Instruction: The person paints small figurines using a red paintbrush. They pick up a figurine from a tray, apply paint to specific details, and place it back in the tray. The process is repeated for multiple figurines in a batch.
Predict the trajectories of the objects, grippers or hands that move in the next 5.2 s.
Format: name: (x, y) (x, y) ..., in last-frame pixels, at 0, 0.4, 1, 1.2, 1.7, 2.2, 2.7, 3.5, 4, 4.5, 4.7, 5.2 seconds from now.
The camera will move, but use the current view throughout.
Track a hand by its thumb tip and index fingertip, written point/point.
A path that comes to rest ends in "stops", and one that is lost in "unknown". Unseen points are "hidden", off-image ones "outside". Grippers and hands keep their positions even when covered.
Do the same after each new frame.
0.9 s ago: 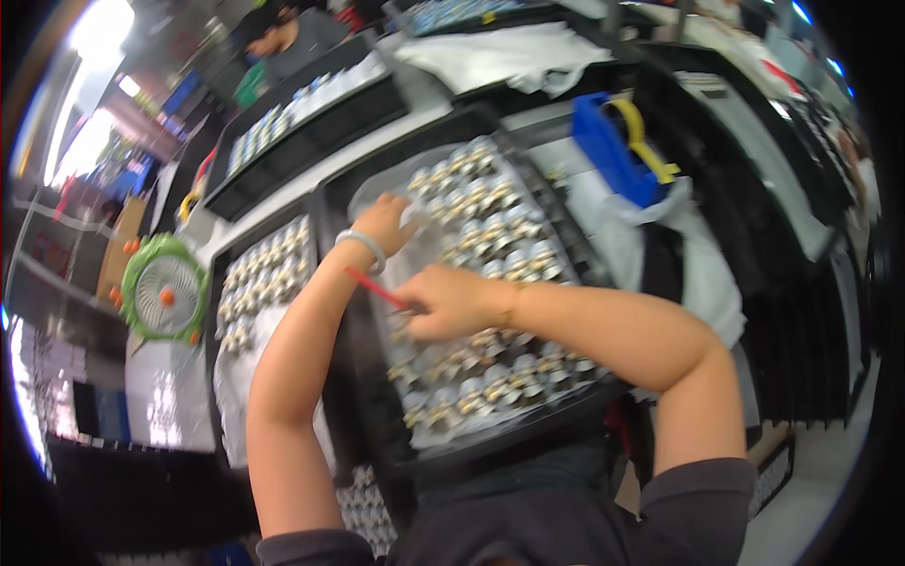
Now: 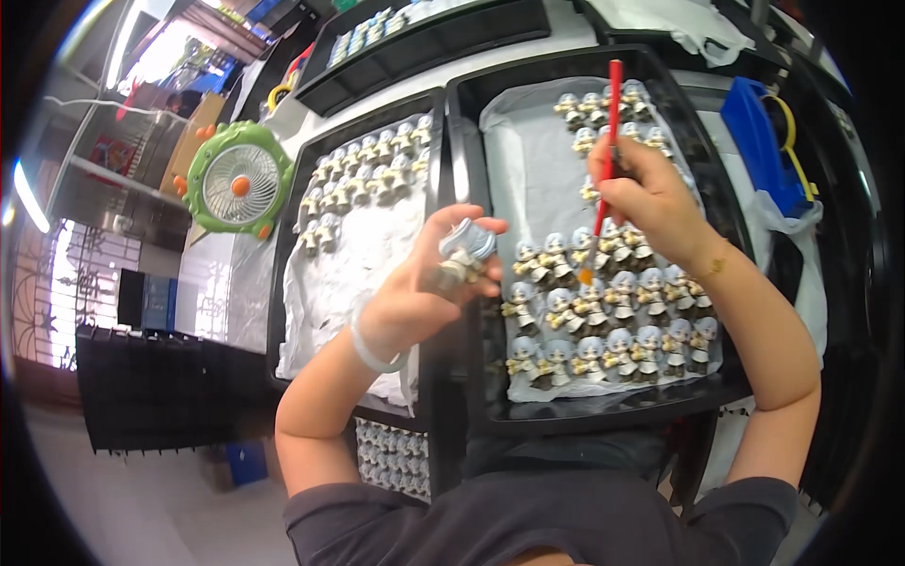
red paintbrush: (607, 173) (605, 182) (601, 184) (601, 186) (596, 188) (581, 212) (545, 247) (586, 207) (592, 212) stops
blue-haired figurine in white: (462, 258) (471, 287) (490, 304) (493, 305) (311, 180) (343, 230) stops
blue-haired figurine in white: (585, 143) (585, 143) (585, 143) (585, 143) (585, 143) (585, 143) (586, 137) (456, 270) (469, 308) (485, 321) (488, 322) (494, 319)
left hand: (450, 313)/(473, 207) (474, 352)/(470, 230) (497, 333)/(486, 257) (499, 335)/(484, 262) (342, 196)/(311, 163) (341, 253)/(336, 206) (584, 143)/(579, 125) (472, 330)/(457, 204) (486, 368)/(488, 257) (499, 344)/(485, 274) (504, 345)/(486, 275) (504, 348)/(494, 276)
right hand: (604, 188)/(600, 186) (600, 198)/(601, 197) (599, 200)/(597, 202) (599, 203)/(596, 204) (594, 202)/(591, 203) (585, 227)/(580, 225) (553, 277)/(542, 256) (590, 231)/(590, 229) (594, 239)/(596, 237) stops

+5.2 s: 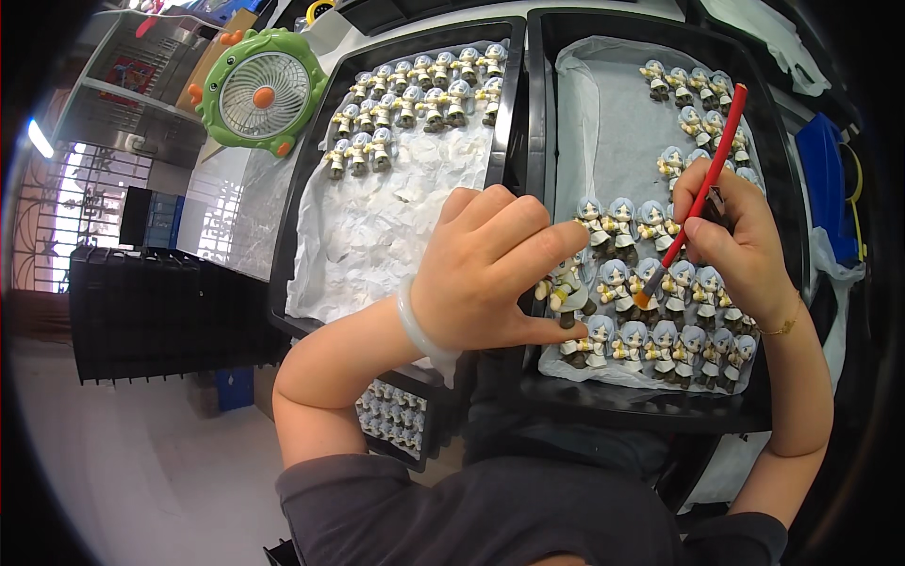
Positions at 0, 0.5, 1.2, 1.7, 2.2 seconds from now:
red paintbrush: (701, 198) (696, 202) (593, 259) (587, 254) (609, 256)
blue-haired figurine in white: (567, 289) (570, 289) (571, 304) (572, 314) hidden
left hand: (560, 322)/(578, 238) (562, 316)/(588, 244) (585, 327)/(574, 250) (598, 342)/(593, 264) (560, 305)/(529, 233)
right hand: (694, 229)/(688, 220) (688, 235)/(685, 232) (619, 335)/(613, 306) (591, 346)/(628, 323) (574, 308)/(583, 284)

